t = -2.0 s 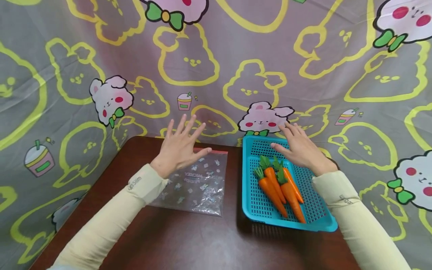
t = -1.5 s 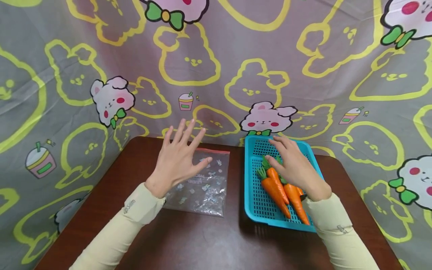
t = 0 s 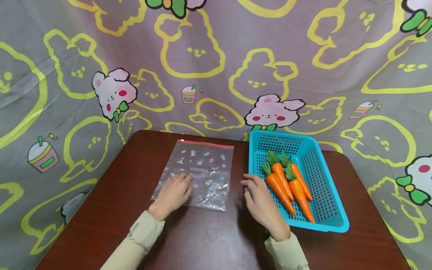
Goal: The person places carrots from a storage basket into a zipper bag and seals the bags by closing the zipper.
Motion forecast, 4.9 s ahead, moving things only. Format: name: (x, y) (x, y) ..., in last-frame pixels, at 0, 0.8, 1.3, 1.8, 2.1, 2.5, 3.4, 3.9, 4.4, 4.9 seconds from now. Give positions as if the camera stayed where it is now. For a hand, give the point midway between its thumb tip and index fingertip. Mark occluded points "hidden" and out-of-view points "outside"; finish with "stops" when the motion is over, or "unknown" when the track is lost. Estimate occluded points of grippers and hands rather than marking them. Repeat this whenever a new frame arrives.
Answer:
clear zipper bag with red seal: (197, 173) (197, 173) (197, 173) (197, 173) (197, 173) (197, 173) (198, 173) (199, 178) (199, 182) (199, 186)
left hand: (191, 184) (191, 190) (191, 192) (192, 192) (192, 192) (191, 193) (192, 194) (194, 200) (195, 206) (195, 211)

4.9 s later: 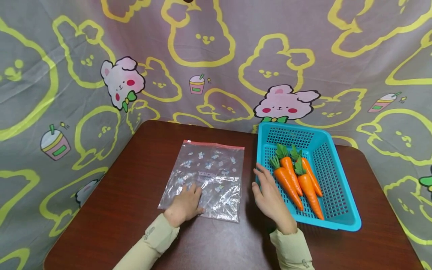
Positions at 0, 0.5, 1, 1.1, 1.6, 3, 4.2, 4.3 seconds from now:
left hand: (202, 203) (201, 203) (196, 195) (192, 190) (180, 172) (177, 169) (173, 161) (173, 161)

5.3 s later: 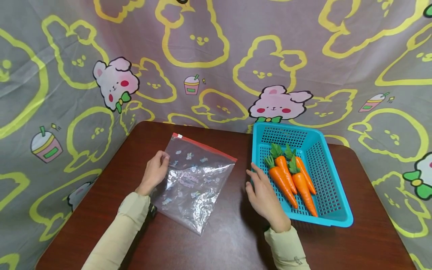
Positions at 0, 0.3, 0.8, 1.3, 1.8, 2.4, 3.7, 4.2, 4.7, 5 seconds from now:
clear zipper bag with red seal: (191, 181) (186, 184) (185, 190) (187, 198) (190, 200) (191, 200) (197, 187) (200, 191) stops
left hand: (167, 158) (166, 158) (169, 159) (176, 162) (183, 164) (186, 165) (213, 179) (221, 183) (218, 184) (214, 177)
right hand: (247, 177) (246, 177) (243, 176) (232, 180) (223, 188) (222, 196) (222, 181) (220, 180) (222, 181) (227, 179)

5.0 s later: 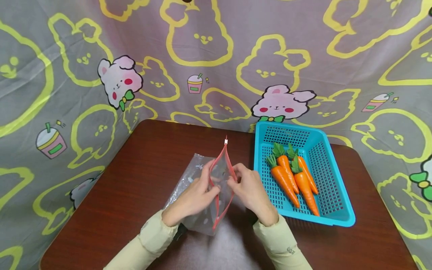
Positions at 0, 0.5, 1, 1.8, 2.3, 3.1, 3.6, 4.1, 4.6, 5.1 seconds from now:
clear zipper bag with red seal: (206, 191) (207, 190) (208, 188) (209, 190) (212, 191) (219, 189) stops
left hand: (217, 175) (213, 173) (205, 172) (201, 174) (212, 182) (210, 186) (208, 179) (209, 172) (213, 178) (216, 179)
right hand: (230, 177) (234, 180) (239, 182) (242, 182) (241, 174) (255, 172) (257, 173) stops

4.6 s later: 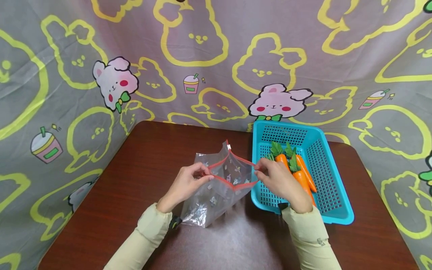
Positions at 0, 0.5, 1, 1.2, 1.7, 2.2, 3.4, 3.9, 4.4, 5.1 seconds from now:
left hand: (211, 178) (214, 179) (214, 180) (214, 181) (215, 183) (216, 184) stops
right hand: (256, 173) (258, 172) (266, 165) (270, 161) (276, 153) (277, 152) (275, 167) (274, 170) (272, 172) (271, 177)

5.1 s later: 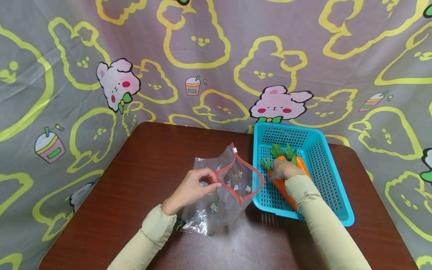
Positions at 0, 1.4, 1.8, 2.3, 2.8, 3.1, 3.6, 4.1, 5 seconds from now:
orange carrot with green top: (279, 184) (278, 184) (278, 184) (279, 183) (281, 182) (281, 181) (282, 177) (283, 172) (284, 166)
right hand: (272, 178) (270, 176) (270, 174) (270, 173) (269, 171) (270, 169) (270, 166) (273, 161) (278, 151)

